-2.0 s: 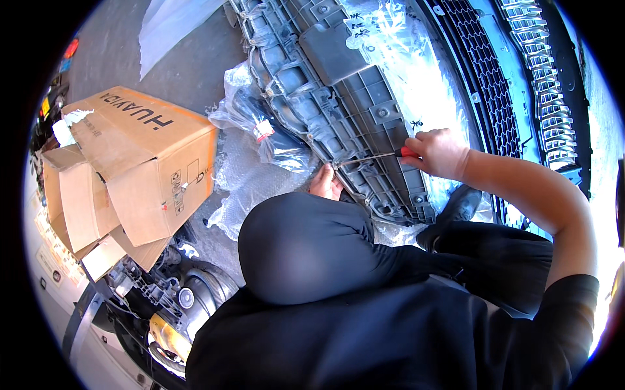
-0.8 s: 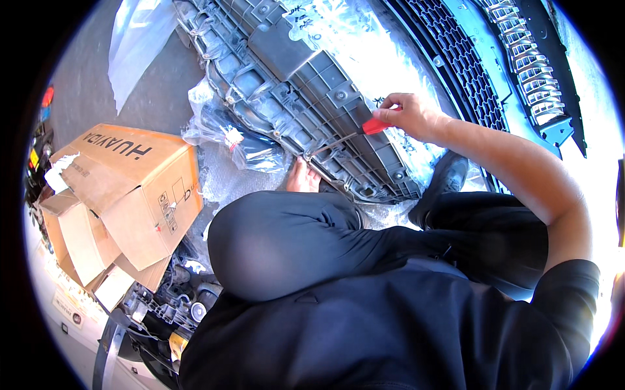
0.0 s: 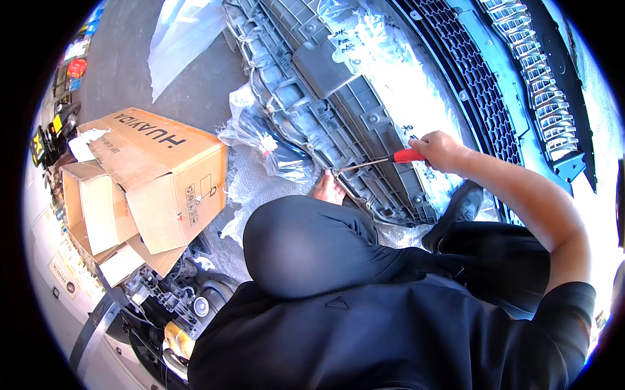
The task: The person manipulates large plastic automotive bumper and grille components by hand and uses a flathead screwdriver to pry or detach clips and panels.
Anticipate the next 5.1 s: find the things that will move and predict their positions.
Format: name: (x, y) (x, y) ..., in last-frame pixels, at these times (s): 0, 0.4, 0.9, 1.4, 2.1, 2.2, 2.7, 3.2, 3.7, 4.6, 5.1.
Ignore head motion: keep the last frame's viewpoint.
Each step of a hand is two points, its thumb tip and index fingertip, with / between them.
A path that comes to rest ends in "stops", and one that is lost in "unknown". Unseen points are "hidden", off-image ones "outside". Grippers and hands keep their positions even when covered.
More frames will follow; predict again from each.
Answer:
red-handled screwdriver: (389, 159) (388, 159) (384, 150) (385, 150) (384, 149) (385, 149) (389, 153) (386, 146) stops
right hand: (413, 152)/(415, 145) (410, 150)/(417, 149) (402, 142)/(404, 132) (404, 139)/(407, 133) (399, 130)/(403, 134) (402, 133)/(406, 135) (404, 138)/(415, 140) (409, 143)/(407, 128) (403, 139)/(412, 136) (400, 138)/(405, 130) (401, 134)/(404, 126)

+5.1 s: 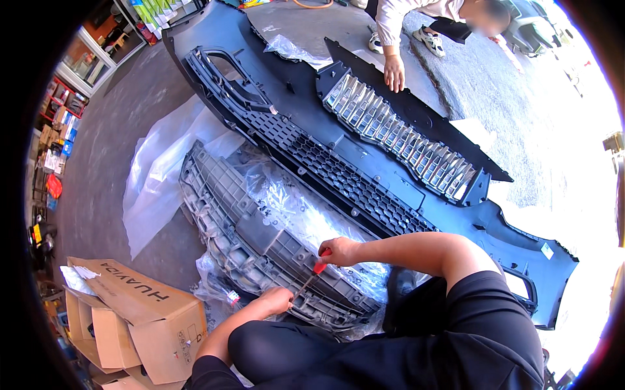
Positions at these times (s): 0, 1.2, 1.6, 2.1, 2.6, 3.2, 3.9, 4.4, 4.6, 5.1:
red-handled screwdriver: (313, 274) (324, 280) (324, 286) (312, 320) hidden hidden (355, 226) (358, 208) (370, 207) (326, 208)
grey ribbed plastic grille panel: (260, 249) (260, 249) (260, 249) (260, 249) (260, 249) (260, 249) (262, 246) (224, 226) (177, 212) (149, 97)
left hand: (292, 307)/(289, 303) (286, 310)/(288, 307) (292, 309)/(288, 302) (281, 301)/(283, 301) (280, 297)/(282, 299) (277, 296)/(280, 295) (272, 284)/(273, 279) (213, 251)/(210, 250) (184, 245)/(167, 243) (175, 243)/(139, 226)
right hand: (320, 262)/(322, 255) (327, 266)/(331, 265) (322, 273)/(325, 271) (290, 306)/(295, 293) (288, 303)/(291, 299) (295, 302)/(296, 297) (331, 229)/(333, 223) (337, 209)/(336, 203) (336, 202)/(334, 195) (296, 201)/(285, 182)

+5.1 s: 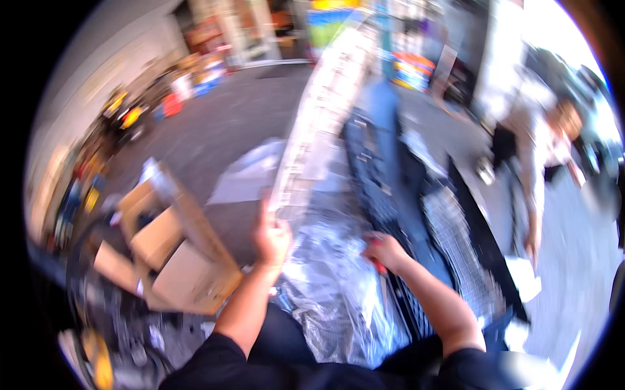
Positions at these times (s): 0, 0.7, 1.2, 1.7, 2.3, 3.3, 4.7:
red-handled screwdriver: (382, 271) (378, 288) (364, 285) (364, 287) (380, 290) (380, 282) (375, 325)
grey ribbed plastic grille panel: (317, 132) (354, 181) (362, 180) (362, 178) (361, 187) (332, 198) (295, 258)
left hand: (279, 224)/(267, 198) (298, 238)/(282, 212) (297, 236)/(286, 208) (302, 241)/(289, 215) (313, 241)/(307, 213) (295, 238)/(288, 212) (271, 267)/(261, 253)
right hand: (366, 254)/(366, 239) (359, 269)/(360, 265) (348, 266)/(350, 269) (348, 269)/(352, 273) (362, 267)/(364, 273) (360, 263)/(364, 263) (367, 310)/(370, 309)

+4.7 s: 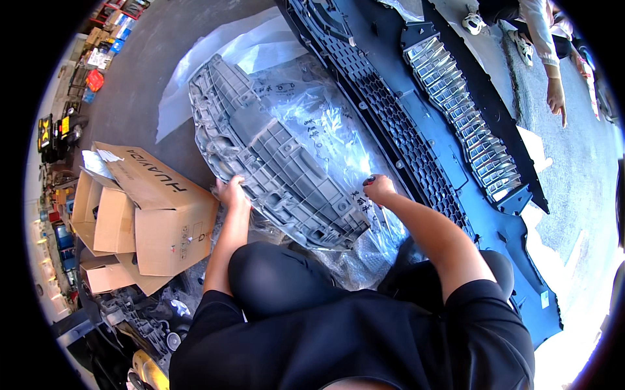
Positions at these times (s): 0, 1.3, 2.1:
red-handled screwdriver: (380, 207) (446, 186) (462, 148)
grey ribbed plastic grille panel: (264, 156) (291, 160) (291, 160)
left hand: (241, 178)/(225, 166) (391, 182)/(395, 186) (377, 154)/(381, 157)
right hand: (367, 191)/(369, 189) (401, 193)/(391, 172) (474, 127)/(474, 134)

